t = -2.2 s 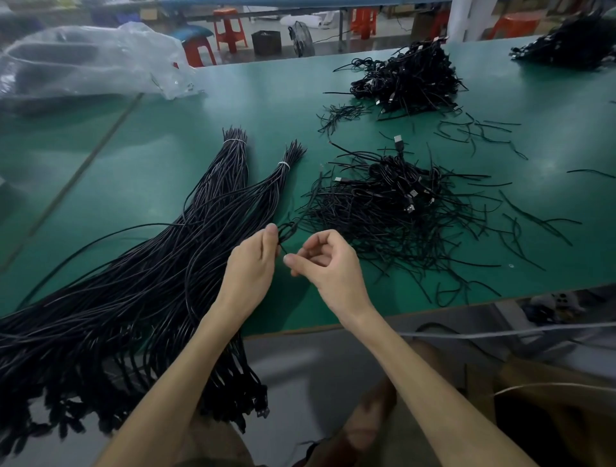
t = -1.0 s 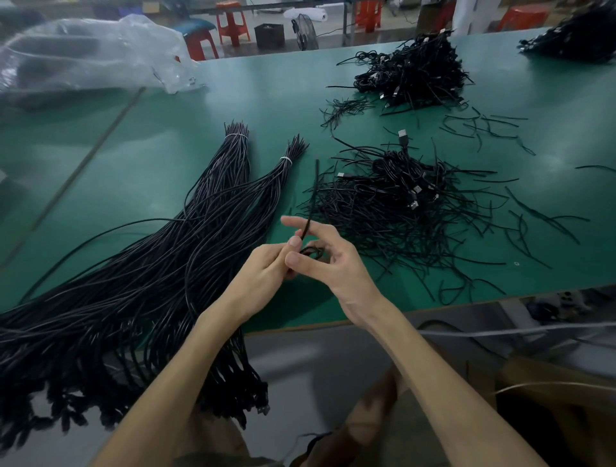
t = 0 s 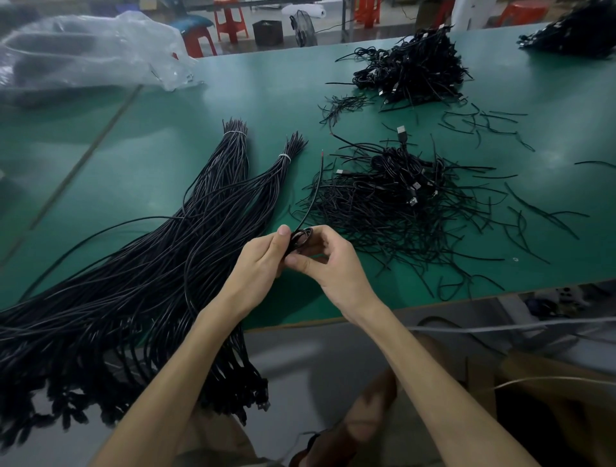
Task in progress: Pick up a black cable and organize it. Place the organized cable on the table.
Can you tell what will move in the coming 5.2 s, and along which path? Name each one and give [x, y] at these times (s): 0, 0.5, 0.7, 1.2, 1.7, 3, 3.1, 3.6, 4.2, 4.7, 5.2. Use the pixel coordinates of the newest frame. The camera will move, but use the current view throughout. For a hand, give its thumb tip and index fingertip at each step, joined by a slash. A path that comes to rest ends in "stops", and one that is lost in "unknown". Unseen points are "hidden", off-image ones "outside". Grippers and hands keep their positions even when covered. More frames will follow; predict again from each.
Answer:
black USB cable: [298, 239] [287, 246] [286, 245] [287, 244] [299, 234] [309, 230] [308, 232] [285, 247] [292, 251] [288, 248] [296, 245]
black twist tie: [290, 249] [280, 252] [279, 252] [281, 250] [297, 240] [313, 233] [312, 235] [290, 249] [299, 247] [293, 251] [303, 248]
left hand: [287, 225]/[278, 262] [276, 221]/[265, 266] [275, 223]/[266, 264] [275, 217]/[267, 264] [288, 226]/[289, 258] [283, 223]/[306, 219] [289, 248]/[306, 228] [293, 222]/[284, 243] [290, 279]/[311, 233] [300, 222]/[282, 258] [298, 261]/[309, 238]
right hand: [283, 257]/[295, 243] [273, 258]/[286, 260] [277, 256]/[275, 261] [285, 251]/[280, 266] [303, 241]/[304, 264] [323, 240]/[328, 253] [321, 241]/[325, 254] [295, 252]/[304, 269] [308, 246]/[314, 257] [301, 241]/[309, 255] [314, 243]/[318, 258]

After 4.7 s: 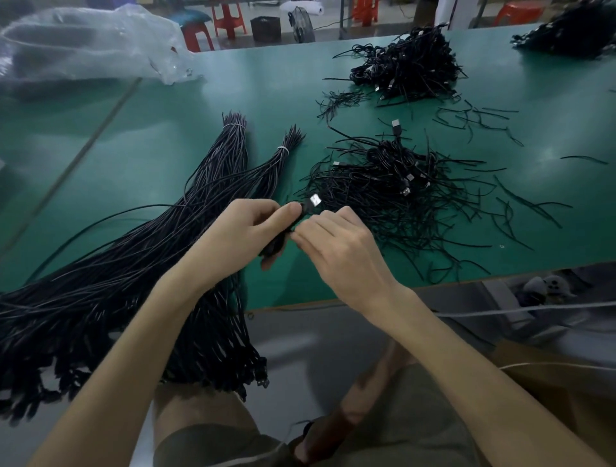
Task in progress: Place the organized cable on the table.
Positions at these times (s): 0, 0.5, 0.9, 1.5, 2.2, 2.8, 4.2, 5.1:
black USB cable: [286, 229] [294, 228] [288, 244] [372, 166] hidden hidden hidden hidden
black USB cable: hidden hidden hidden hidden [243, 224] [246, 228] [301, 195] [283, 171]
left hand: [297, 205]/[280, 240] [295, 243]/[306, 222] [301, 219]/[272, 253] [233, 217]/[219, 209] [247, 231]/[233, 212] [263, 247]/[238, 216] [253, 244]/[239, 264] [272, 180]/[282, 205]
right hand: [298, 222]/[306, 237] [310, 225]/[314, 240] [300, 230]/[309, 242] [380, 153]/[368, 169] [251, 221]/[254, 229] [257, 229]/[264, 239] [354, 153]/[358, 166] [259, 245]/[259, 239]

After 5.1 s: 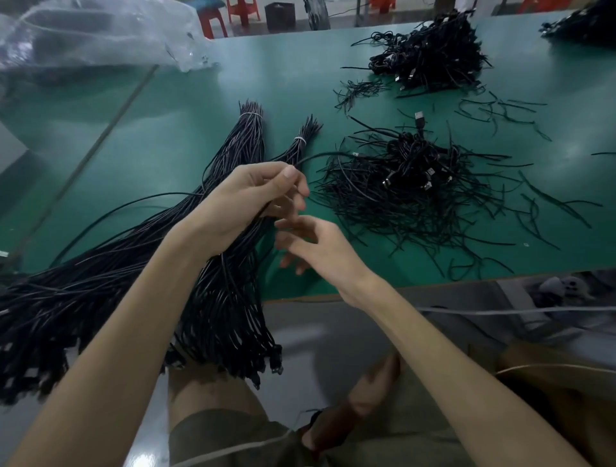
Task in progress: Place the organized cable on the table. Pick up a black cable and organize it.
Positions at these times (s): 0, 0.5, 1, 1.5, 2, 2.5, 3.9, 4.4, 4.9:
black USB cable: [306, 161] [297, 210] [285, 193] [303, 212] [294, 226] [303, 248] [331, 223] [324, 232] [302, 232]
left hand: [295, 170]/[304, 195] [287, 181]/[307, 206] [251, 185]/[278, 224] [285, 191]/[307, 203] [264, 163]/[302, 191] [284, 171]/[314, 201] [337, 229]/[362, 250] [301, 189]/[346, 215] [323, 223]/[300, 278]
right hand: [278, 235]/[278, 229] [262, 221]/[254, 246] [315, 174]/[294, 188] [314, 212]/[296, 224] [306, 230]/[285, 245] [304, 250]/[294, 267] [340, 194]/[362, 245] [309, 207]/[319, 244] [313, 228]/[342, 248]

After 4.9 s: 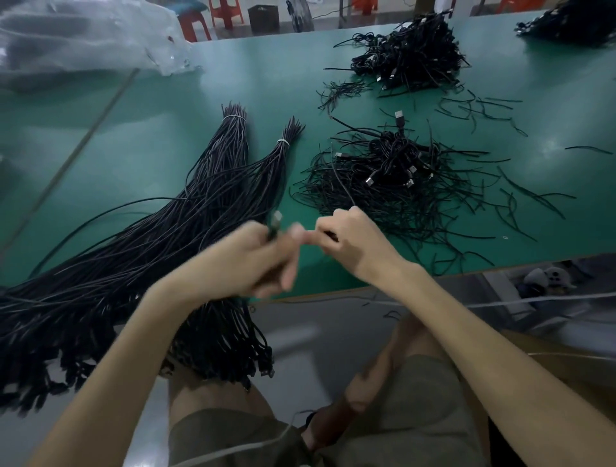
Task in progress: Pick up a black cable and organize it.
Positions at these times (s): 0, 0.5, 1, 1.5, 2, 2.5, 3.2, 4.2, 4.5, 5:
black USB cable: [287, 234] [246, 205] [288, 220] [270, 225] [270, 234] [268, 240] [252, 252] [295, 238] [302, 239] [310, 254]
left hand: [305, 225]/[286, 281] [223, 159]/[283, 164] [304, 216]/[327, 235] [262, 179]/[314, 190] [266, 182]/[274, 231] [284, 256]/[315, 257] [272, 265]/[289, 263] [301, 246]/[301, 243] [300, 242]/[299, 245] [279, 264]/[311, 222]
right hand: [298, 230]/[328, 249] [272, 224]/[300, 262] [295, 179]/[322, 226] [286, 226]/[296, 271] [268, 247]/[269, 223] [273, 276]/[274, 255] [260, 274]/[263, 248] [294, 258]/[301, 248] [296, 256]/[305, 262] [317, 266]/[307, 269]

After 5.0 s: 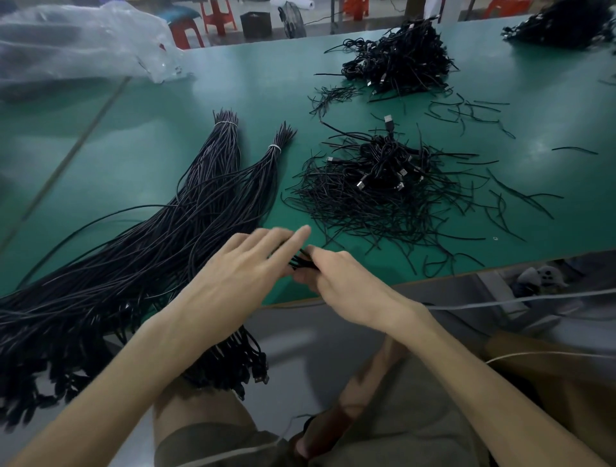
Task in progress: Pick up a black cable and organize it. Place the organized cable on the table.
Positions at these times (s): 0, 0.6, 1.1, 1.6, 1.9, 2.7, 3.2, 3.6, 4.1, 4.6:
black USB cable: [301, 259] [296, 257] [292, 221] [277, 194] [284, 197] [308, 210] [317, 222] [313, 222] [307, 224] [315, 223]
black twist tie: hidden hidden hidden [306, 225] [325, 217] [307, 223] [306, 228] [305, 232] [308, 231] [323, 216]
left hand: [270, 269]/[301, 227] [275, 258]/[278, 273] [283, 222]/[273, 251] [271, 200]/[278, 227] [277, 201]/[282, 229] [300, 211]/[295, 241] [305, 223]/[292, 243] [302, 218]/[300, 240] [299, 216]/[299, 242] [306, 212]/[309, 246]
right hand: [308, 271]/[299, 274] [304, 265]/[294, 248] [304, 238]/[307, 203] [325, 224]/[330, 228] [332, 211]/[336, 218] [308, 226]/[317, 226] [300, 238]/[297, 202] [301, 237]/[308, 217] [309, 234]/[314, 234] [326, 216]/[329, 223]

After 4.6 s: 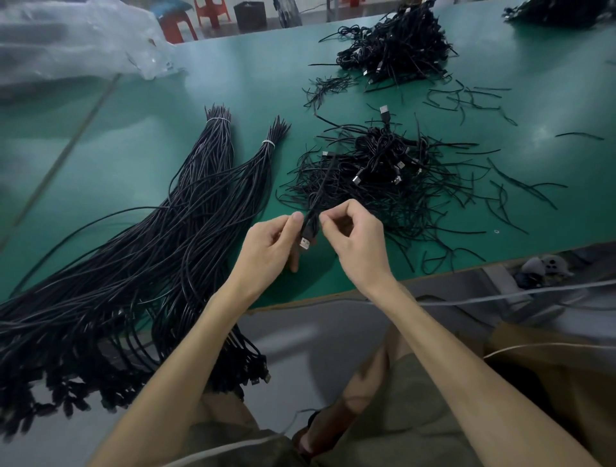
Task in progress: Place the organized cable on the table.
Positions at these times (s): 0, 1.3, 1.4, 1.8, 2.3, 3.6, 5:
black USB cable: [310, 223] [331, 196] [368, 164] [382, 151] hidden hidden hidden
black USB cable: hidden hidden hidden hidden [256, 210] [314, 198] [290, 206]
black twist tie: [319, 216] [337, 182] [367, 153] hidden hidden hidden hidden
left hand: [300, 213]/[305, 247] [247, 196]/[258, 206] [231, 211]/[225, 207] [224, 212]/[217, 216] [256, 215]/[246, 223] [260, 224]/[249, 270] [262, 185]/[265, 228]
right hand: [321, 216]/[324, 223] [339, 179]/[341, 184] [367, 151]/[365, 156] [388, 131]/[410, 121] [271, 199]/[267, 224] [390, 133]/[375, 132] [331, 182]/[322, 225]

